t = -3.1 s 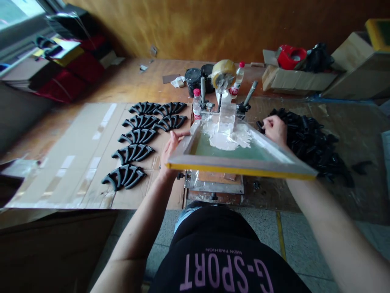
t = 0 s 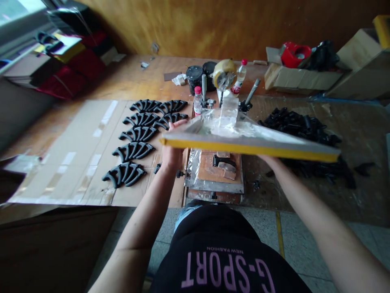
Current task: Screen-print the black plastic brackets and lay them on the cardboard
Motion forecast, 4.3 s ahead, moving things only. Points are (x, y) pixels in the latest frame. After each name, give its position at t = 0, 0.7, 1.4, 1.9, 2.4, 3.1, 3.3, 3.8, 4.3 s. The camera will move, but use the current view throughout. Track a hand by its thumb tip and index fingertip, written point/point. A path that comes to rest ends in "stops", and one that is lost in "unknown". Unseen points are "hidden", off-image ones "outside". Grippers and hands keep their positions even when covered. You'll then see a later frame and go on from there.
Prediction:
yellow-edged screen printing frame: (235, 137) (253, 109) (253, 109) (220, 162) (220, 161) (240, 131) (249, 110) (243, 109) (243, 109)
small ink-covered squeegee: (229, 110) (229, 110) (229, 110) (229, 110) (227, 163) (229, 106) stops
black plastic bracket: (223, 160) (160, 179) (160, 178) (160, 177) (160, 177) (160, 177) (160, 177) (160, 177) hidden
black plastic bracket: hidden (271, 172) (220, 160) hidden hidden (223, 161) (222, 160) (167, 187) hidden
left hand: (170, 122)/(186, 123) (161, 174)/(172, 178) (169, 121)/(181, 123) (194, 164)/(191, 156) (196, 166)/(192, 158) (166, 115)/(188, 118) (176, 119)/(192, 118) (175, 180)/(183, 182) (159, 180)/(169, 185)
right hand: (244, 140)/(246, 141) (267, 166)/(270, 169) (224, 165)/(217, 161) (240, 140)/(241, 129) (227, 166)/(224, 168) (248, 138)/(248, 140) (229, 161)/(233, 160) (246, 163)/(242, 164) (175, 175)/(174, 171)

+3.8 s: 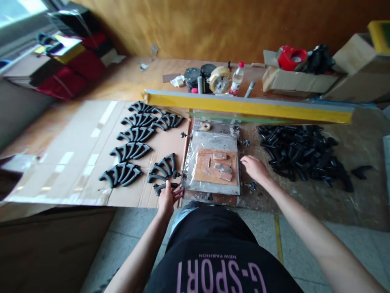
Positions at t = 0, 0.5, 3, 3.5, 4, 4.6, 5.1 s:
bunch of black plastic brackets: (163, 168) (158, 171) hidden hidden (169, 136) stops
black plastic bracket: hidden hidden hidden (300, 166) (312, 154) (227, 159) (215, 162)
left hand: (171, 180)/(179, 183) (156, 180)/(166, 185) unknown
right hand: (242, 164)/(238, 165) (171, 175)/(170, 171) (332, 160)/(328, 161) (296, 163)/(303, 161) (307, 157)/(313, 156) (227, 162)/(228, 157) (214, 168)/(209, 160)

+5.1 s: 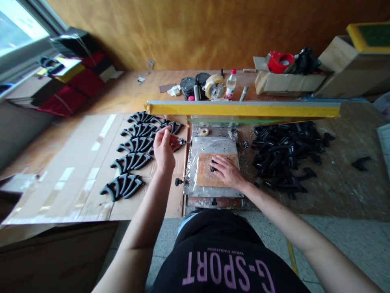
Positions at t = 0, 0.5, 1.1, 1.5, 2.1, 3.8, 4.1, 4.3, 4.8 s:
yellow-edged screen printing frame: (235, 112) (222, 166) (216, 165) (217, 165) (237, 110) (218, 165) stops
small ink-covered squeegee: (222, 108) (222, 108) (219, 169) (219, 163) hidden (220, 142) (219, 155) (217, 158) (217, 164)
black plastic bracket: (216, 166) hidden hidden hidden (171, 166) stops
left hand: (169, 131)/(171, 131) (183, 156)/(189, 155) (193, 169)/(192, 165) (194, 168)/(192, 164) (169, 118)/(182, 121) (192, 169)/(189, 161) unknown
right hand: (216, 172)/(210, 165) (237, 157)/(237, 155) (225, 168)/(221, 170) (220, 168)/(216, 165) (234, 155)/(238, 156) (239, 143)/(238, 132) (222, 156)/(220, 155) (223, 161)/(219, 162) (225, 167)/(220, 168)

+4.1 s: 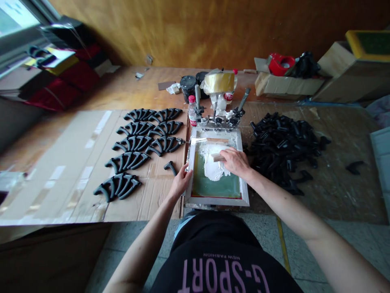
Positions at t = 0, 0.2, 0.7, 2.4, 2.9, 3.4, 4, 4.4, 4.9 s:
yellow-edged screen printing frame: (217, 167) (216, 167) (216, 169) (243, 116) (243, 116) (220, 169) (214, 168) (214, 168) (222, 159)
small ink-covered squeegee: (219, 156) (216, 160) (216, 166) hidden hidden (220, 136) (221, 172) (219, 176) (217, 119)
black plastic bracket: hidden hidden hidden (245, 160) (227, 162) hidden hidden hidden hidden
right hand: (221, 158)/(220, 157) (223, 163)/(218, 164) (224, 169)/(220, 170) (253, 160)/(245, 157) (235, 163)/(227, 158) (248, 149)/(243, 144) (224, 171)/(221, 174) (221, 176)/(215, 176) (252, 124)/(251, 118)

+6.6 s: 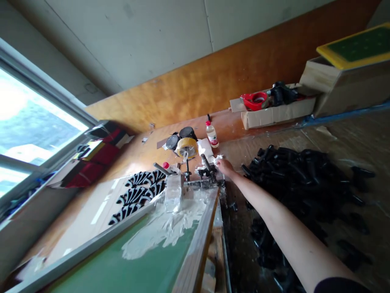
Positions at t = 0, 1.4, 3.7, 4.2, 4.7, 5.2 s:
white wiping cloth: (218, 160) (225, 169) hidden (198, 270) (190, 275) (202, 280)
clear bottle with red cap: (166, 168) (166, 168) hidden hidden outside outside
right hand: (218, 165)/(217, 166) (223, 169)/(226, 166) unknown

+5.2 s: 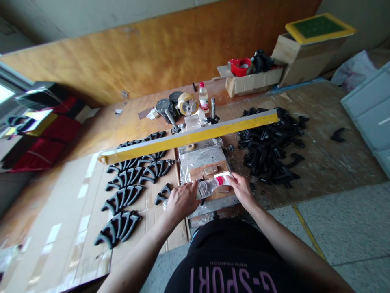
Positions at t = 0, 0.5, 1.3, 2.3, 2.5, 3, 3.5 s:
black plastic bracket: (199, 191) (199, 191) (199, 191) (199, 191) (197, 188) (192, 199) (191, 197)
white wiping cloth: (225, 177) (226, 173) (222, 179) (218, 178) (202, 175) (193, 187) (198, 187)
clear bottle with red cap: (201, 190) (202, 183) hidden (158, 129) stops
right hand: (226, 176)/(223, 179) (228, 170)/(224, 172) (225, 171)/(226, 169) (219, 173)/(219, 170) (205, 176)/(199, 173) (199, 193)/(188, 192) (203, 193)/(192, 193)

